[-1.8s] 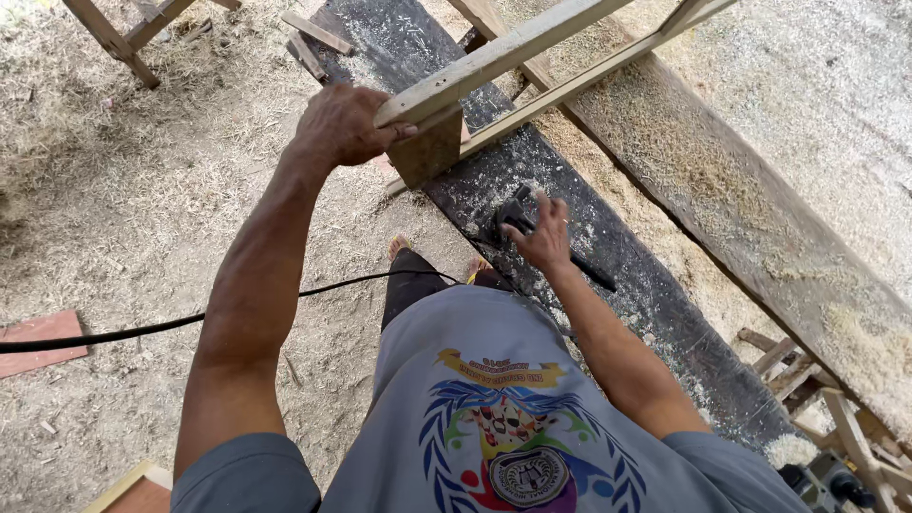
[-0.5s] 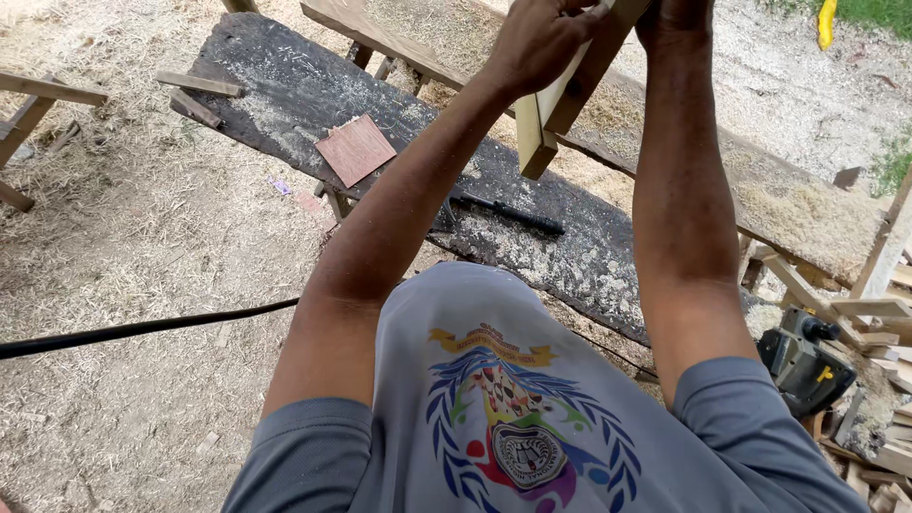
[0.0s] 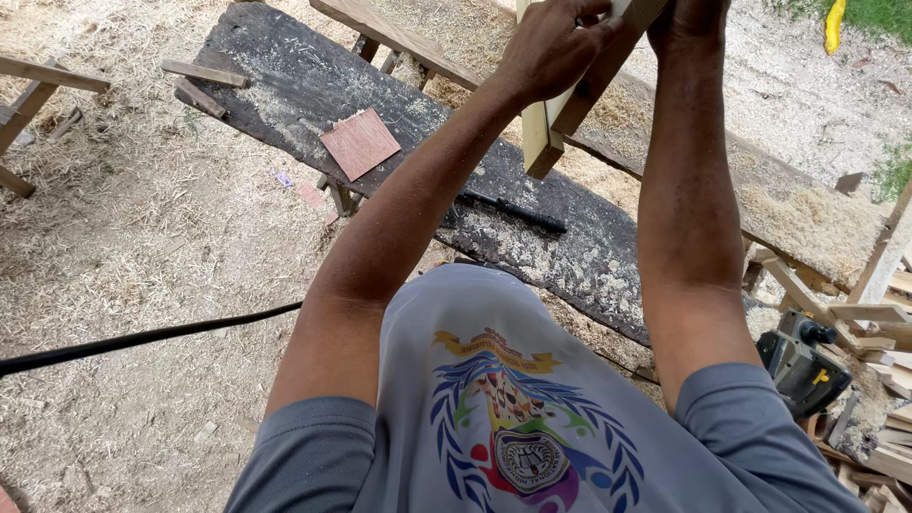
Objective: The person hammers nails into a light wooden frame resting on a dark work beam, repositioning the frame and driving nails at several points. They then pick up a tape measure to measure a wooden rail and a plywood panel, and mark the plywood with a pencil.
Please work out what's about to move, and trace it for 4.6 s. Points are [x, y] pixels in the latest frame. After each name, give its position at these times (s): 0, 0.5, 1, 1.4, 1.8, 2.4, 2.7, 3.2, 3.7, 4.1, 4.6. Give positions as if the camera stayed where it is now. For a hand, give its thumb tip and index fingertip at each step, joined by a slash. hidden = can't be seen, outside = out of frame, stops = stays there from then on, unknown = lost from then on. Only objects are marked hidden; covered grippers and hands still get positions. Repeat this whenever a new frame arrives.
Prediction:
light wooden frame: [584, 78] [486, 99] [364, 64] [369, 53] outside outside stops
black claw hammer: [506, 209] [506, 209] [506, 209] [506, 209] [496, 203] [486, 60] [469, 90] [471, 88] outside [478, 54] [486, 24]
thin metal nail punch: hidden hidden hidden hidden hidden hidden hidden [332, 64] [342, 65] [355, 66] [351, 56]
left hand: [610, 18]/[603, 23] [495, 21]/[491, 25] [357, 113]/[359, 106] [356, 116]/[346, 118] [356, 135]/[329, 99] [278, 79]/[291, 95] [304, 69]/[320, 79] [345, 70]/[348, 65] [354, 72]/[357, 69] [361, 74]/[362, 71] [354, 65]/[361, 69]

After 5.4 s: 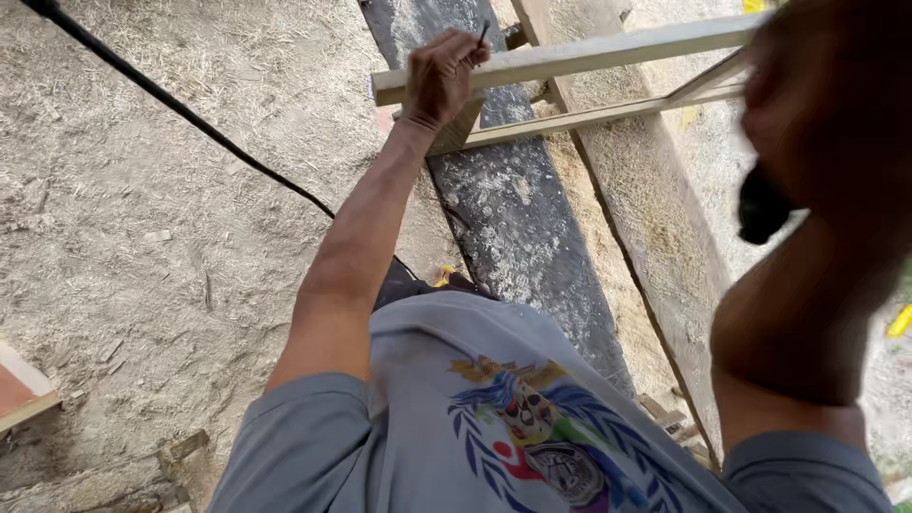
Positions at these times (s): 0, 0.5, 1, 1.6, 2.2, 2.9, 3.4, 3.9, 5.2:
light wooden frame: [641, 48] [641, 48] [641, 48] [687, 50] [710, 64] [799, 218] [804, 207] [794, 202] [747, 146]
black claw hammer: [767, 197] [782, 198] [650, 60] [594, 71] [639, 74] [743, 180] [748, 169] [740, 178] [813, 204]
thin metal nail punch: [482, 36] [491, 28] [492, 37] [480, 44] [460, 32] [605, 88] [591, 82] hidden [571, 68]
left hand: [488, 45]/[486, 53] [493, 39]/[492, 46] [490, 40]/[494, 52] [490, 54]/[478, 64] [470, 31]/[465, 48] [606, 89]/[595, 97] [610, 70]/[614, 82] unknown
right hand: [742, 67]/[719, 75] [756, 42]/[734, 52] [656, 44]/[650, 89] [574, 69]/[593, 80] [613, 82]/[645, 55] [704, 183]/[731, 188] [711, 165]/[740, 170] [706, 171]/[730, 175] [784, 144]/[757, 146]

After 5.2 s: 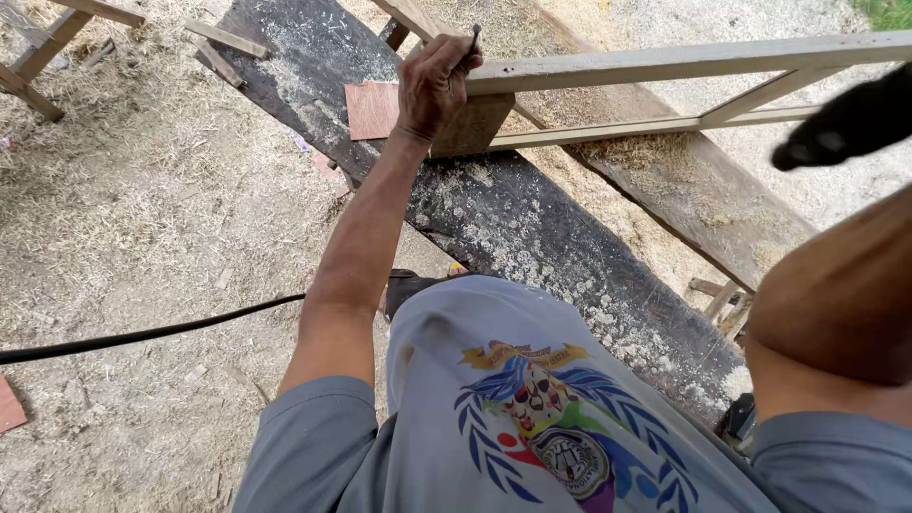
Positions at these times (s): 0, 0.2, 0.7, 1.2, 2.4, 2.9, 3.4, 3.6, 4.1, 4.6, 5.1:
light wooden frame: [727, 58] [727, 58] [727, 58] [727, 58] [691, 65] [416, 142] stops
black claw hammer: [848, 121] [564, 87] [558, 77] [551, 80] [531, 88] [584, 163] [481, 214] stops
thin metal nail punch: [473, 40] [472, 45] [471, 44] [471, 43] hidden hidden hidden hidden [203, 350] [164, 196] [175, 118]
left hand: [475, 50]/[478, 51] [471, 53]/[476, 55] [476, 52]/[476, 58] [475, 49]/[469, 57] [460, 33]/[433, 16] [462, 156]/[437, 146] [422, 291]/[423, 297] [369, 353]/[363, 351] [215, 353]/[215, 351] [174, 204]/[180, 202] [164, 129]/[178, 129]
right hand: [777, 66]/[732, 63] [548, 73]/[572, 98] [557, 68]/[576, 96] [550, 79]/[562, 114] [496, 73]/[515, 51] [558, 174]/[571, 176] [479, 218]/[492, 186] [429, 281]/[439, 272] [287, 286]/[296, 245] [239, 198]/[283, 171] [245, 224]/[278, 238]

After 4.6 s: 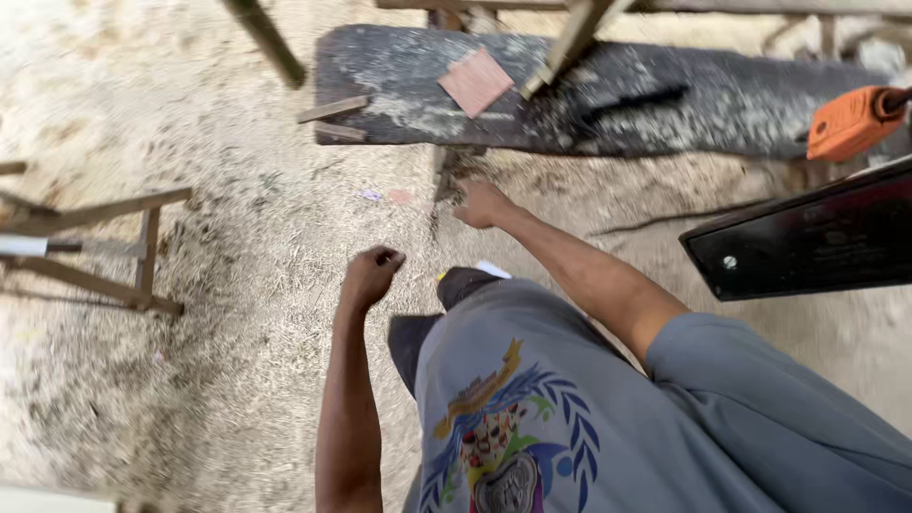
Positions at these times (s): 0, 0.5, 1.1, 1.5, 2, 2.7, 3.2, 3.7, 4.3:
thin metal nail punch: [388, 258] [354, 193] [340, 194] [305, 174] [292, 119] [273, 127] hidden hidden hidden
left hand: [403, 256]/[397, 258] [357, 204]/[357, 204] [350, 204]/[350, 210] [313, 174]/[305, 191] [305, 121]/[296, 140] [285, 133]/[278, 150] [285, 155]/[276, 169] [305, 172]/[302, 182] [386, 95]/[374, 106]
right hand: [445, 218]/[455, 177] [466, 231]/[493, 228] [399, 283]/[424, 279] [370, 224]/[391, 221] [337, 178]/[365, 181] [309, 178]/[340, 182] [311, 208]/[341, 211] [327, 212]/[376, 207] [408, 121]/[461, 116]

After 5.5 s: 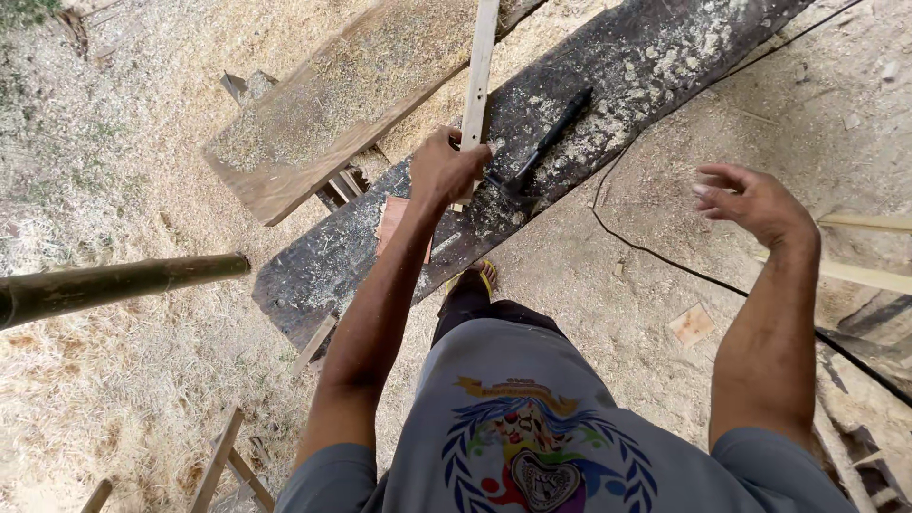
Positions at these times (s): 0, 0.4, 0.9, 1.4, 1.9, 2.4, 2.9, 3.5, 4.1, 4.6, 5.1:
light wooden frame: [479, 71] [481, 47] outside outside [473, 18] [574, 8] outside outside outside outside outside
black claw hammer: [546, 143] [546, 143] [546, 143] [516, 113] outside outside outside outside outside [695, 0] [681, 46]
thin metal nail punch: hidden hidden hidden hidden hidden hidden hidden [493, 53] outside [579, 18] hidden
left hand: [483, 154]/[466, 147] [481, 167]/[459, 153] [488, 114]/[457, 103] [461, 7]/[450, 2] [423, 181]/[418, 169] [411, 222]/[410, 207] [549, 70]/[528, 47] [541, 38]/[546, 42] outside [579, 5]/[558, 16] outside
right hand: [699, 193]/[701, 171] [697, 163]/[697, 155] [537, 164]/[508, 151] [524, 120]/[526, 120] outside outside outside outside outside [687, 1]/outside [665, 63]/[646, 50]

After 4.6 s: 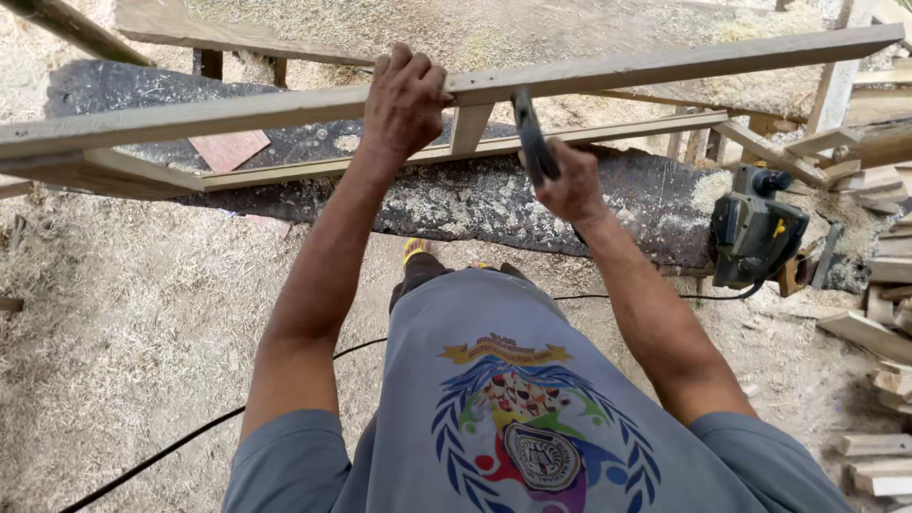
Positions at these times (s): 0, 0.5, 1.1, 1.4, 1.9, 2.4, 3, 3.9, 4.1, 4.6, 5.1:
light wooden frame: [477, 93] [464, 53] [465, 64] [466, 82] [475, 93] [484, 94] [483, 74] [443, 98] [429, 103] [424, 97] [424, 97]
black claw hammer: [549, 171] [559, 213] [540, 203] [565, 217] stops
thin metal nail punch: [447, 97] hidden hidden hidden hidden hidden hidden hidden hidden [563, 227] [617, 362]
left hand: [451, 86]/[431, 79] [412, 29]/[420, 3] [443, 73]/[432, 37] [427, 70]/[438, 46] [393, 61]/[390, 43] [366, 105]/[345, 60] [358, 14]/outside [432, 40]/[430, 28] [420, 44]/[427, 24] [580, 223]/[548, 227] [646, 357]/[636, 376]
right hand: [522, 157]/[531, 156] [529, 209]/[526, 188] [491, 151]/[504, 154] [494, 132]/[497, 153] [565, 105]/[546, 98] [653, 86]/[651, 64] [592, 129]/[585, 128] [490, 162]/[470, 189] [472, 169]/[445, 194] [578, 221]/[561, 227] [628, 357]/[637, 351]

